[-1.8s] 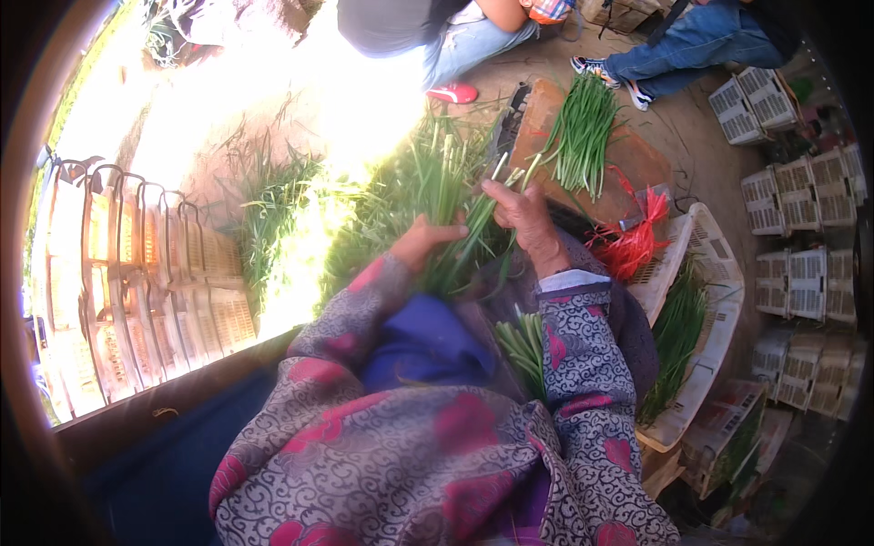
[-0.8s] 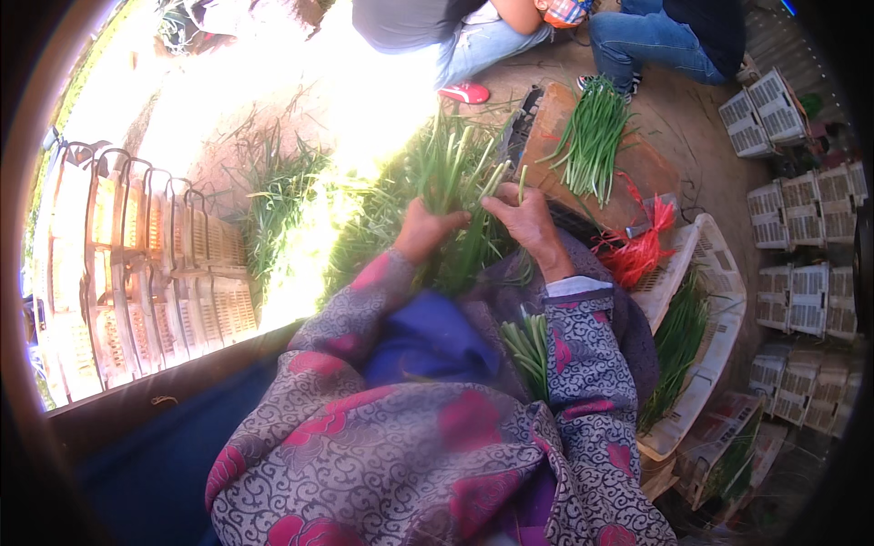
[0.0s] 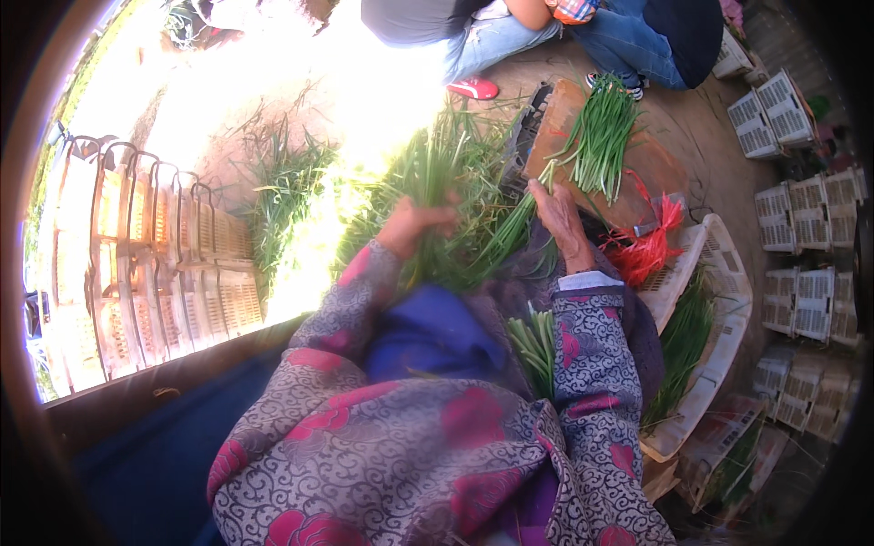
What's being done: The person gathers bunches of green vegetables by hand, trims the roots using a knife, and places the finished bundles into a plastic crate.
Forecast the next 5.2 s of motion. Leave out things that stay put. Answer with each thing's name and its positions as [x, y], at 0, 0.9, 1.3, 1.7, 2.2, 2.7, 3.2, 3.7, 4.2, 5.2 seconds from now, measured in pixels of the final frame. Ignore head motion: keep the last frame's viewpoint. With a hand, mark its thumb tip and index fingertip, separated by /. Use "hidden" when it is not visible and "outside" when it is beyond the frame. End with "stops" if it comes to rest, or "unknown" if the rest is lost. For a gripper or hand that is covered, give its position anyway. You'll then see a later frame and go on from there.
loose bunch of untrimmed green chives: [429, 184] [423, 177] [506, 190] [427, 194] [447, 199] [375, 198] [451, 184] [457, 189] [434, 190] [442, 189]
neat bunch of green chives: [516, 221] [520, 222] [506, 238] [539, 220] [507, 221] [539, 220] [498, 232] [504, 224] [526, 230] [532, 214]
left hand: [454, 208]/[459, 197] [444, 211]/[447, 203] [504, 215]/[503, 200] [450, 217]/[447, 216] [465, 213]/[477, 216] [395, 218]/[399, 218] [467, 213]/[467, 214] [470, 213]/[473, 204] [458, 217]/[457, 207] [458, 223]/[459, 214]
right hand: [526, 187]/[529, 192] [524, 171]/[518, 176] [515, 184]/[504, 175] [572, 167]/[557, 169] [484, 184]/[486, 185] [555, 170]/[558, 175] [487, 209]/[485, 203] [488, 204]/[490, 204] [523, 182]/[521, 190] [503, 193]/[504, 196]

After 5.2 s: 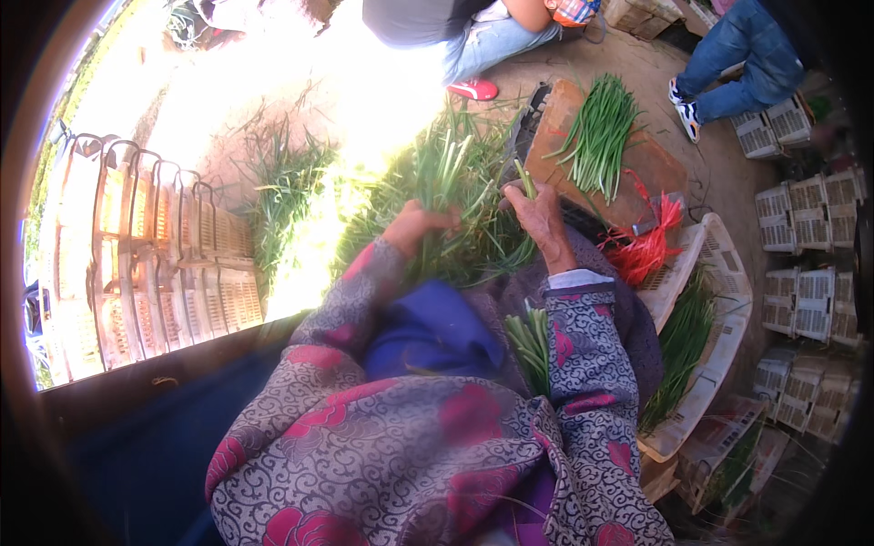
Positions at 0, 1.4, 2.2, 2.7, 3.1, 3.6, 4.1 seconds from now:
loose bunch of untrimmed green chives: [438, 188] [437, 192] [437, 189] [445, 186] [447, 180] [409, 174] [468, 186]
neat bunch of green chives: [529, 212] [521, 210] [526, 226] [521, 231] [480, 220] [503, 206] [519, 226]
left hand: [455, 221]/[456, 212] [451, 218]/[454, 211] [445, 221]/[449, 222] [461, 217]/[459, 211] [450, 205]/[453, 207] [410, 195]/[410, 193] [478, 209]/[479, 203]
right hand: [499, 191]/[500, 194] [500, 194]/[502, 198] [538, 164]/[539, 166] [503, 179]/[508, 182] [477, 192]/[483, 180] [511, 180]/[519, 173] [501, 205]/[498, 202]

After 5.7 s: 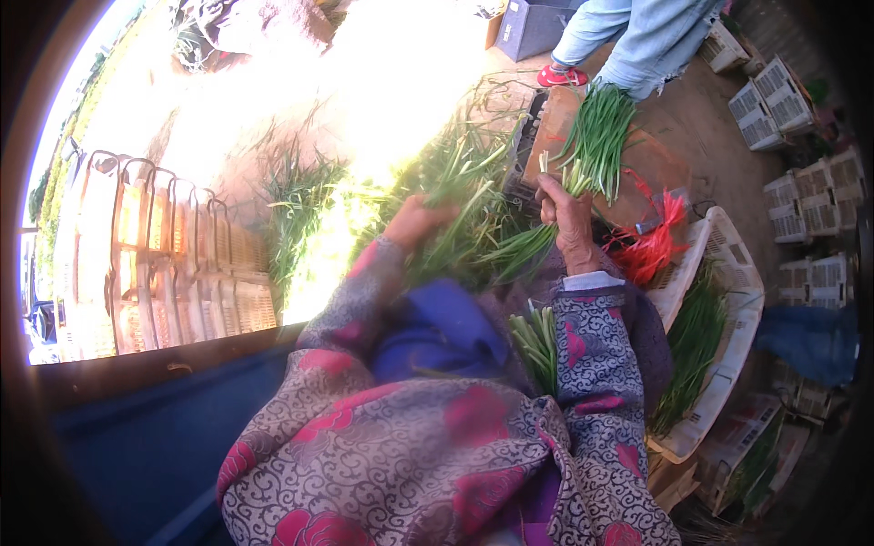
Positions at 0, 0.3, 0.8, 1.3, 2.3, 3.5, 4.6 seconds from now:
loose bunch of untrimmed green chives: [445, 188] [455, 196] [453, 194] [442, 191] [375, 204] [457, 198] [431, 193]
neat bunch of green chives: [535, 238] [510, 231] [507, 236] [522, 234] [535, 237] [507, 235] [532, 239]
left hand: [454, 211]/[458, 208] [466, 211]/[476, 214] [466, 216]/[470, 212] [464, 216]/[466, 213] [390, 215]/[390, 214] [470, 221]/[477, 218] [443, 210]/[448, 213]
right hand: [534, 184]/[533, 191] [483, 209]/[484, 206] [482, 214]/[484, 209] [492, 202]/[501, 205] [520, 186]/[523, 194] [500, 186]/[493, 195] [541, 180]/[542, 188]

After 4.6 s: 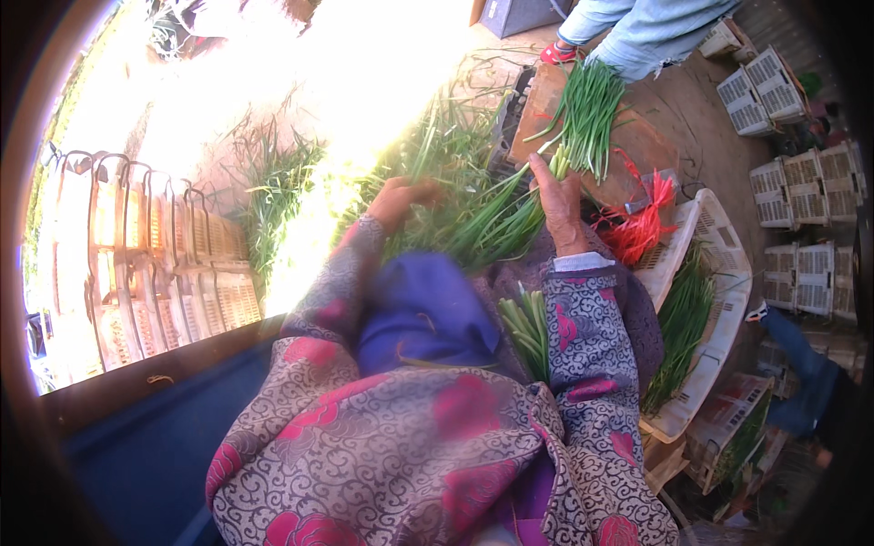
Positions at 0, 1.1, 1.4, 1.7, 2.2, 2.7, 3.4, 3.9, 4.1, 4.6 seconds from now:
loose bunch of untrimmed green chives: [417, 171] [400, 190] hidden hidden hidden hidden hidden hidden hidden hidden
neat bunch of green chives: [522, 218] [542, 213] [535, 224] [531, 204] [721, 302] [594, 359] [599, 350] [586, 336] [601, 357] [614, 366]
left hand: [429, 188]/[434, 191] [398, 210]/[402, 212] [373, 200]/[359, 195] [406, 144]/[423, 127] [452, 212]/[454, 194] [519, 278]/[525, 264] [523, 191]/[521, 186] [552, 322]/[562, 294] [584, 341]/[592, 318] [611, 344]/[614, 326]
right hand: [532, 159]/[532, 167] [566, 154]/[557, 159] [530, 167]/[532, 177] [567, 133]/[553, 145] [703, 297]/[714, 279] [498, 334]/[535, 312] [522, 303]/[533, 284] [502, 299]/[514, 281] [521, 314]/[535, 291] [650, 351]/[660, 347]

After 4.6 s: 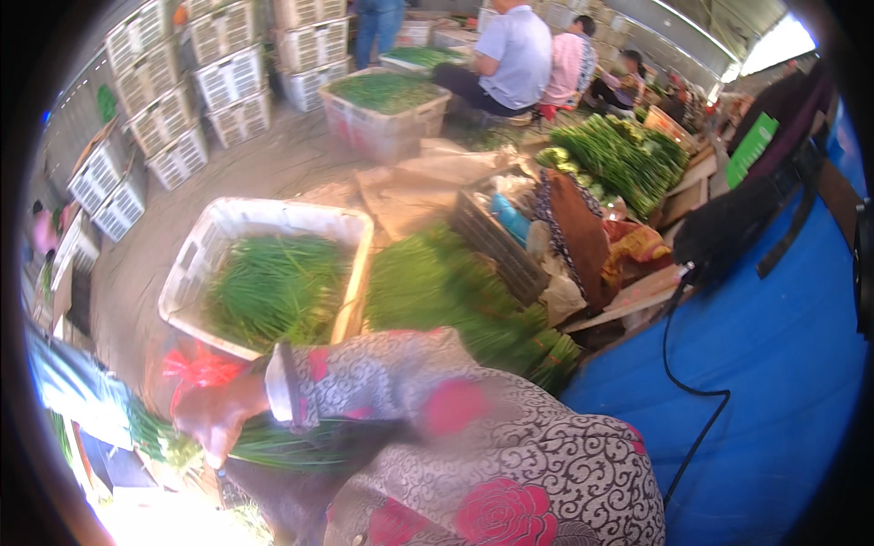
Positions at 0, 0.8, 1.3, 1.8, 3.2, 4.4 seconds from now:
neat bunch of green chives: [266, 442] [222, 485] [231, 482] [233, 501] [268, 476] [199, 302]
left hand: [256, 451]/[250, 442] [202, 463]/[204, 451] [234, 472]/[220, 450] [206, 492]/[207, 452] [234, 446]/[230, 435] [284, 483]/[287, 467]
right hand: [220, 457]/[218, 437] [140, 454]/[127, 422] [134, 353]/[160, 361] [148, 466]/[161, 469] [163, 417]/[160, 405] [157, 195]/[159, 195]

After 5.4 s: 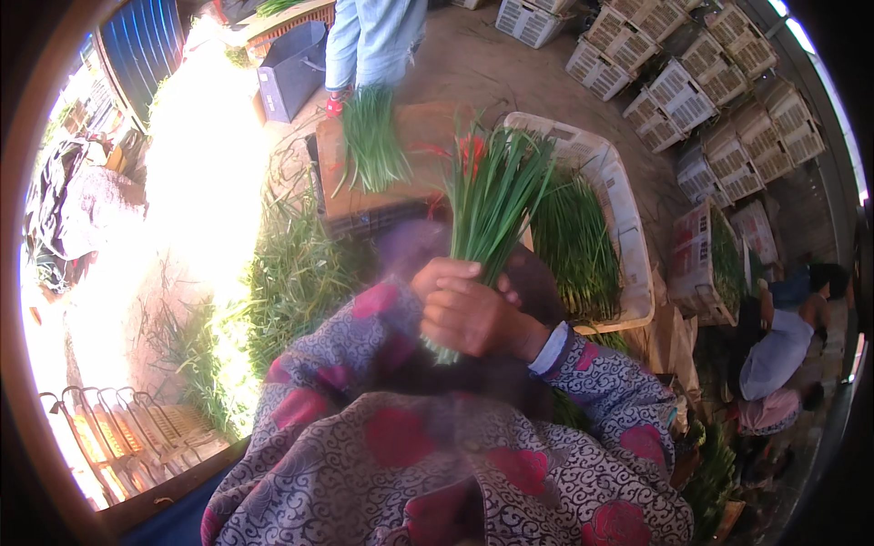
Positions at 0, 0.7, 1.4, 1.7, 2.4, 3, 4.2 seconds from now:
neat bunch of green chives: [481, 239] [494, 215] [505, 221] [443, 163] [350, 190] [349, 198] [328, 207]
left hand: [472, 262]/[508, 271] [488, 297]/[504, 280] [487, 304]/[501, 284] [426, 263]/[444, 236] [337, 295]/[350, 264] [328, 311]/[345, 277] [313, 295]/[324, 264]
right hand: [445, 333]/[427, 324] [573, 132]/[566, 113] [626, 110]/[619, 114] [524, 213]/[514, 189] [475, 76]/[471, 83] [405, 122]/[402, 107] [399, 155]/[394, 148]

